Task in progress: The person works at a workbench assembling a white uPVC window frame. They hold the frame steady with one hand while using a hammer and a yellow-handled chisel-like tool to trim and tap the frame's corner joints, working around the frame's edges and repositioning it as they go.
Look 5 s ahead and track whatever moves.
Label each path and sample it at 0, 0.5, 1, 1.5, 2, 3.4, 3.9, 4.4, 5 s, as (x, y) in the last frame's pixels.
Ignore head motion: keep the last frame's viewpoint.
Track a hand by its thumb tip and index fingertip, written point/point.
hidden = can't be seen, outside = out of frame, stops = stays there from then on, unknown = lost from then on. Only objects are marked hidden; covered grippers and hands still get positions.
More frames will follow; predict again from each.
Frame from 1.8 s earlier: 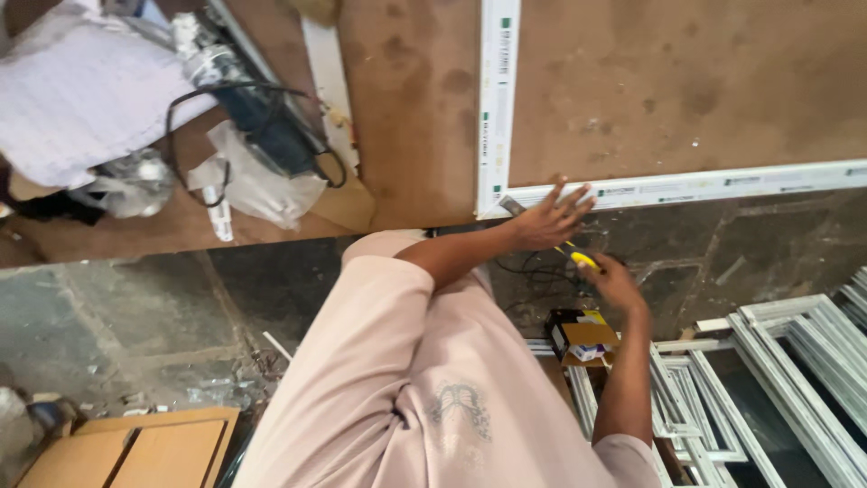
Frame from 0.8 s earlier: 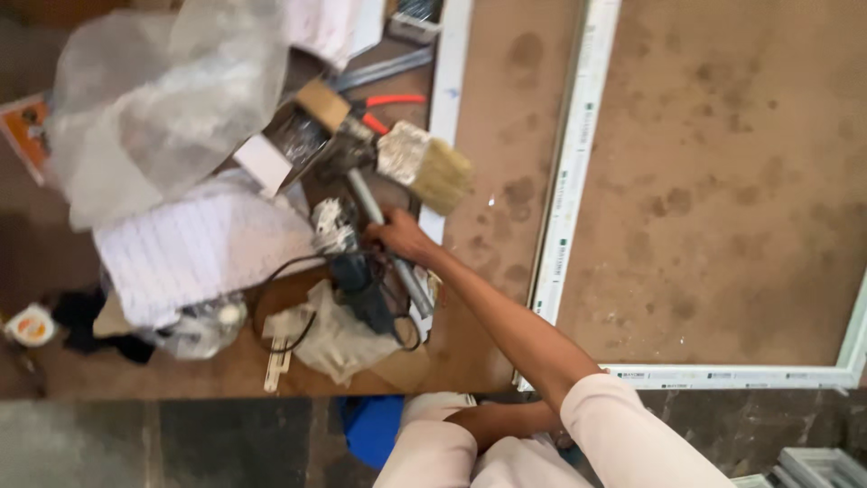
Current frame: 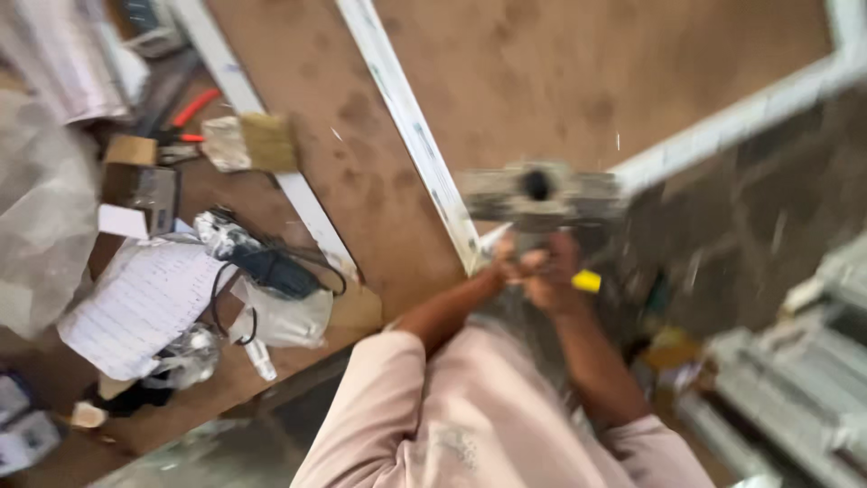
metal-handled hammer: (539, 206) (601, 374) (579, 356) (584, 331) (596, 332) (584, 332) (553, 331) (558, 348) (555, 343)
yellow-handled chisel: (558, 274) (533, 273) (530, 272) (531, 267) (533, 270) (517, 267) (515, 260) (512, 268) (506, 268)
left hand: (545, 264)/(545, 248) (534, 265)/(526, 260) (531, 261)/(531, 252) (531, 259)/(536, 250) (533, 259)/(537, 249) (521, 256)/(523, 248) (521, 249)/(522, 241) (519, 257)/(521, 248) (513, 255)/(513, 247)
right hand: (533, 254)/(512, 241) (599, 386)/(575, 388) (583, 365)/(558, 366) (592, 333)/(570, 342) (603, 335)/(580, 343) (592, 330)/(570, 339) (566, 326)/(545, 339) (570, 342)/(548, 351) (567, 342)/(544, 349)

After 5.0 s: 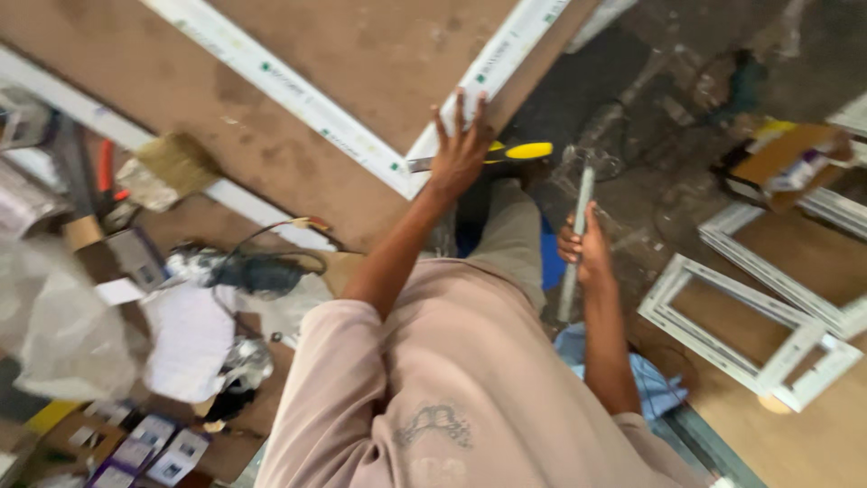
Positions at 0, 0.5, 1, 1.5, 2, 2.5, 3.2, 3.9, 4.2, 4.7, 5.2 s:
metal-handled hammer: (583, 210) (547, 225) (640, 234) (545, 252) (641, 216) (575, 233) (608, 226) (600, 234) (646, 215) (582, 255) (571, 265)
yellow-handled chisel: (488, 156) (489, 158) (491, 161) (490, 154) (487, 158) (479, 156) (482, 177) (484, 173) (482, 174) (472, 175) (467, 182)
left hand: (488, 139)/(486, 128) (489, 142)/(488, 130) (492, 146)/(492, 131) (485, 141)/(485, 126) (487, 142)/(485, 131) (477, 144)/(476, 129) (484, 160)/(483, 148) (481, 159)/(491, 140) (481, 160)/(491, 142) (474, 160)/(474, 145) (462, 170)/(476, 152)
right hand: (596, 204)/(573, 222) (560, 221)/(551, 246) (650, 227)/(622, 240) (551, 243)/(542, 261) (653, 209)/(626, 223) (582, 223)/(567, 241) (619, 221)/(599, 240) (615, 236)/(591, 252) (651, 220)/(617, 227) (588, 249)/(571, 265) (580, 260)/(563, 278)

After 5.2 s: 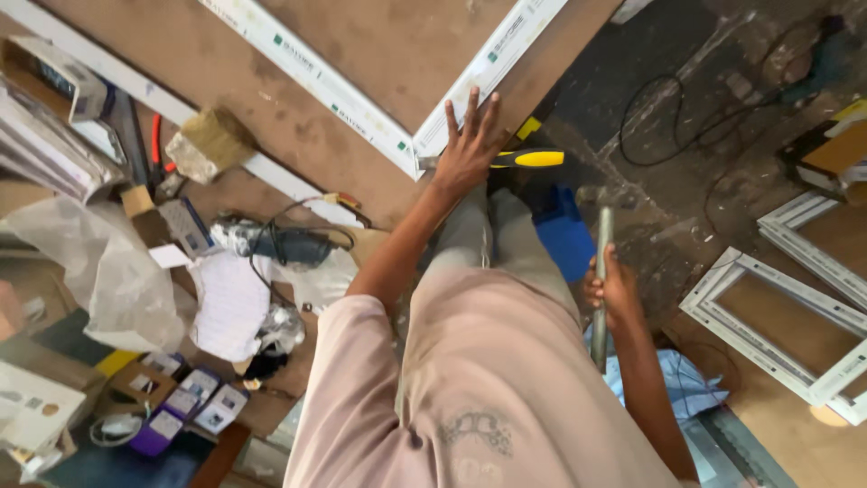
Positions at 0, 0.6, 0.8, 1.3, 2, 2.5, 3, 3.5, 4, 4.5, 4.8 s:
metal-handled hammer: (603, 251) (618, 229) (683, 226) (562, 256) (562, 258) (574, 256) (629, 253) (526, 246) (572, 249) (553, 260) (589, 251)
yellow-handled chisel: (497, 160) (498, 161) (498, 159) (478, 156) (480, 161) (479, 155) (482, 159) (465, 151) (469, 176) stops
left hand: (493, 148)/(508, 129) (499, 144)/(510, 130) (496, 145)/(509, 129) (475, 144)/(485, 130) (482, 154)/(492, 134) (476, 142)/(491, 124) (476, 146)/(494, 127) (464, 143)/(479, 121) (477, 162)/(485, 148) stops
right hand: (613, 246)/(594, 264) (630, 230)/(605, 245) (694, 233)/(656, 238) (569, 245)/(554, 261) (568, 252)/(552, 266) (582, 248)/(564, 263) (643, 261)/(610, 267) (526, 243)/(523, 244) (575, 250)/(561, 263) (556, 257)/(545, 271) (595, 261)/(571, 271)

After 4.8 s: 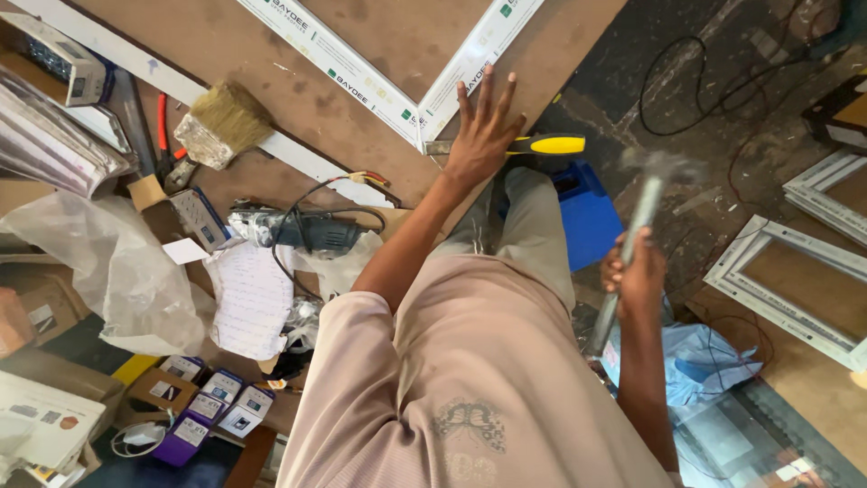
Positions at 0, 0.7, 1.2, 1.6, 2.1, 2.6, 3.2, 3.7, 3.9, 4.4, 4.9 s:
metal-handled hammer: (639, 220) (616, 227) (609, 226) (556, 214) (511, 193) (501, 130) (502, 142) (510, 144) (518, 138) (525, 113) outside
yellow-handled chisel: (512, 146) (525, 165) (502, 155) (462, 201) (443, 204) (445, 205) (445, 205) (445, 205) (462, 197) (492, 153) (518, 133)
left hand: (510, 136)/(521, 117) (529, 151)/(540, 132) (504, 145)/(511, 130) (463, 195)/(479, 168) (424, 212)/(439, 174) (416, 122)/(392, 110) (412, 113)/(403, 108) (343, 159)/(339, 162) (412, 199)/(404, 190) (477, 146)/(495, 152) (491, 147)/(513, 128)
right hand: (647, 229)/(618, 242) (621, 224)/(604, 240) (615, 227)/(598, 242) (553, 219)/(551, 236) (507, 199)/(515, 215) (493, 141)/(506, 158) (498, 160)/(502, 166) (516, 195)/(522, 184) (542, 185)/(550, 180) (576, 122)/(586, 133) outside

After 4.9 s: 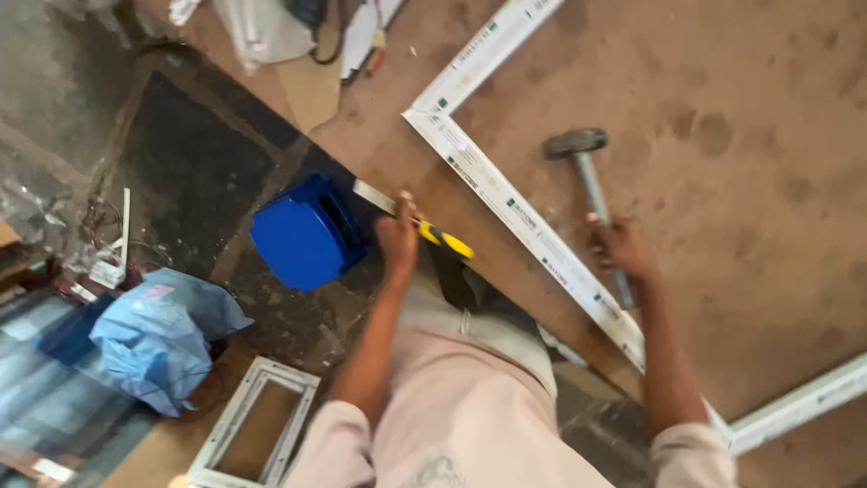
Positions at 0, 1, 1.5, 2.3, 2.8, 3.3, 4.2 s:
metal-handled hammer: (593, 194) (573, 83) stops
yellow-handled chisel: (419, 224) (533, 136) (532, 129) (538, 133) (537, 135) (540, 139) (512, 136)
left hand: (406, 195)/(420, 213) (539, 156)/(524, 125) (528, 130)/(526, 128) (523, 141)/(524, 119) (527, 144)/(525, 125) (529, 143)/(529, 125) (508, 147)/(507, 125)
right hand: (593, 219)/(591, 230) (590, 151)/(588, 130) (601, 137)/(592, 103) (601, 152)/(595, 121) (594, 153)/(589, 123) (604, 155)/(598, 124) (571, 154)/(562, 126)

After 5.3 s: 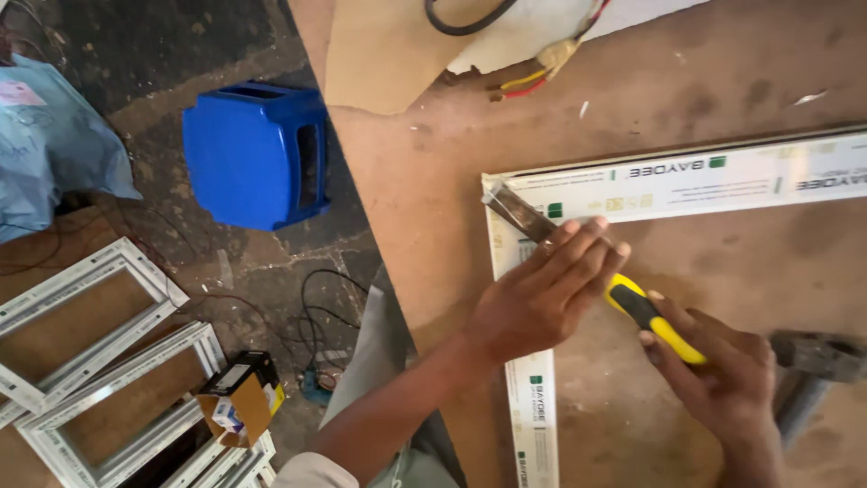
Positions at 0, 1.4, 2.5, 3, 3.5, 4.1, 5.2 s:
yellow-handled chisel: (600, 278) (645, 292) (664, 284) (661, 299) (654, 255) (529, 412) (573, 462)
white uPVC window frame: (515, 198) (515, 198) (538, 211) (541, 212) (537, 210) (537, 210) (565, 253)
left hand: (586, 280)/(617, 242) (538, 269)/(491, 207) (527, 213)/(534, 196) (521, 210)/(516, 199) (511, 273)/(503, 186) (414, 352)/(416, 321) (584, 405)/(596, 388)
right hand: (648, 335)/(664, 296) (660, 343)/(691, 327) (670, 339)/(705, 321) (667, 346)/(697, 334) (659, 315)/(685, 307) (493, 441)/(477, 446) outside

